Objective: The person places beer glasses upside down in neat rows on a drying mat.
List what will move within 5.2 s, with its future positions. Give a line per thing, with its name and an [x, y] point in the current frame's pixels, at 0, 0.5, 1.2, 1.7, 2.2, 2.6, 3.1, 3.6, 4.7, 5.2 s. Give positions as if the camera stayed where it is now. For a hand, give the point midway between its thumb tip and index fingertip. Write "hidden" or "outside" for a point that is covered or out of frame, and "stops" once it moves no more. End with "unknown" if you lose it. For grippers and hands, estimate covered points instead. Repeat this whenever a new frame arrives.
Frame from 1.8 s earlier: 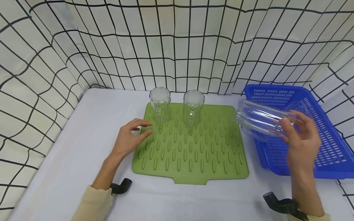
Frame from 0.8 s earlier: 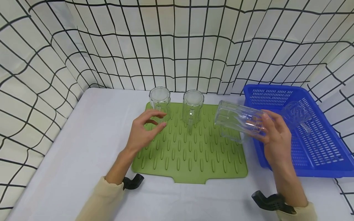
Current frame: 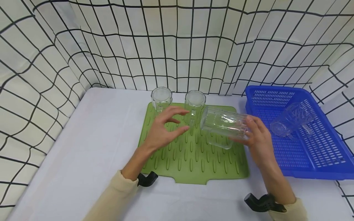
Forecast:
clear glass beer mug: [225, 123] [219, 125] [215, 126] [214, 125] [212, 121] [210, 122] [208, 122] [207, 122] [209, 119] [213, 115]
left hand: [181, 120] [186, 121] [185, 121] [183, 119] [183, 120] [183, 118] [184, 115] [184, 115] [191, 114] [197, 110]
right hand: [236, 118] [230, 119] [222, 122] [217, 127] [218, 123] [213, 125] [214, 125] [214, 125] [214, 127] [217, 129]

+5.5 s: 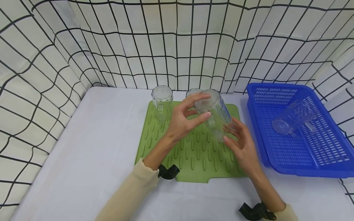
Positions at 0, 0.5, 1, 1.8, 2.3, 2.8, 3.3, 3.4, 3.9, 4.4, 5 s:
clear glass beer mug: [216, 111] [216, 106] [217, 107] [222, 107] [224, 106] [227, 106] [228, 107] stops
left hand: [201, 105] [204, 101] [209, 102] [216, 103] [220, 103] [223, 103] [224, 104] stops
right hand: [221, 129] [215, 138] [215, 146] [212, 155] stops

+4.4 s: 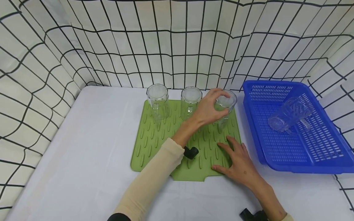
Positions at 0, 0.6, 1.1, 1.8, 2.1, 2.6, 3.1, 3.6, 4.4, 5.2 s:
left hand: [221, 105] [222, 104] [223, 102] [224, 102] [226, 102] [222, 104] [207, 113] [189, 123] [169, 126] [157, 132]

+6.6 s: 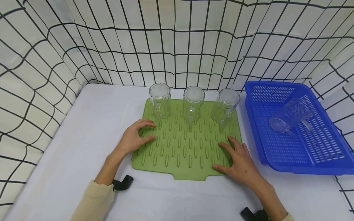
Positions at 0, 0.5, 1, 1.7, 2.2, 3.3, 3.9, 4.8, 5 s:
right hand: [209, 154] [210, 151] [214, 141] [231, 126] [244, 120] [273, 111] [285, 109] [293, 101] [292, 100]

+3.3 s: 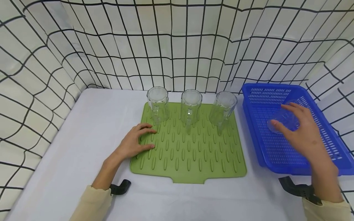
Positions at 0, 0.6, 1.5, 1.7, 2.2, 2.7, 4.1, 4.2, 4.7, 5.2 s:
clear glass beer mug: [286, 118] [286, 118] [286, 118] [286, 118] [286, 116] [287, 115] [281, 103] [280, 103] [278, 101] [274, 102]
right hand: [270, 113] [282, 111] [290, 102] [288, 102] unknown

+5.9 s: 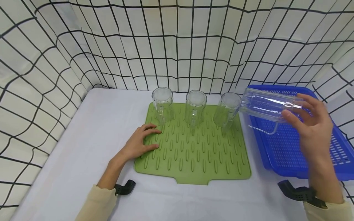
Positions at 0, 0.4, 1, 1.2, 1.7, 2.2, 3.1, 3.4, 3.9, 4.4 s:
clear glass beer mug: [271, 106] [264, 109] [254, 113] [249, 114] [237, 118] [233, 119] [216, 123] [213, 125] [209, 127] [204, 127]
left hand: [153, 139] [153, 139] [152, 137] [149, 134] [147, 127] [160, 126] [180, 124] stops
right hand: [282, 104] [276, 107] [265, 111] [260, 112] [247, 115] [245, 115] [226, 118] [223, 120] [218, 123] [212, 125]

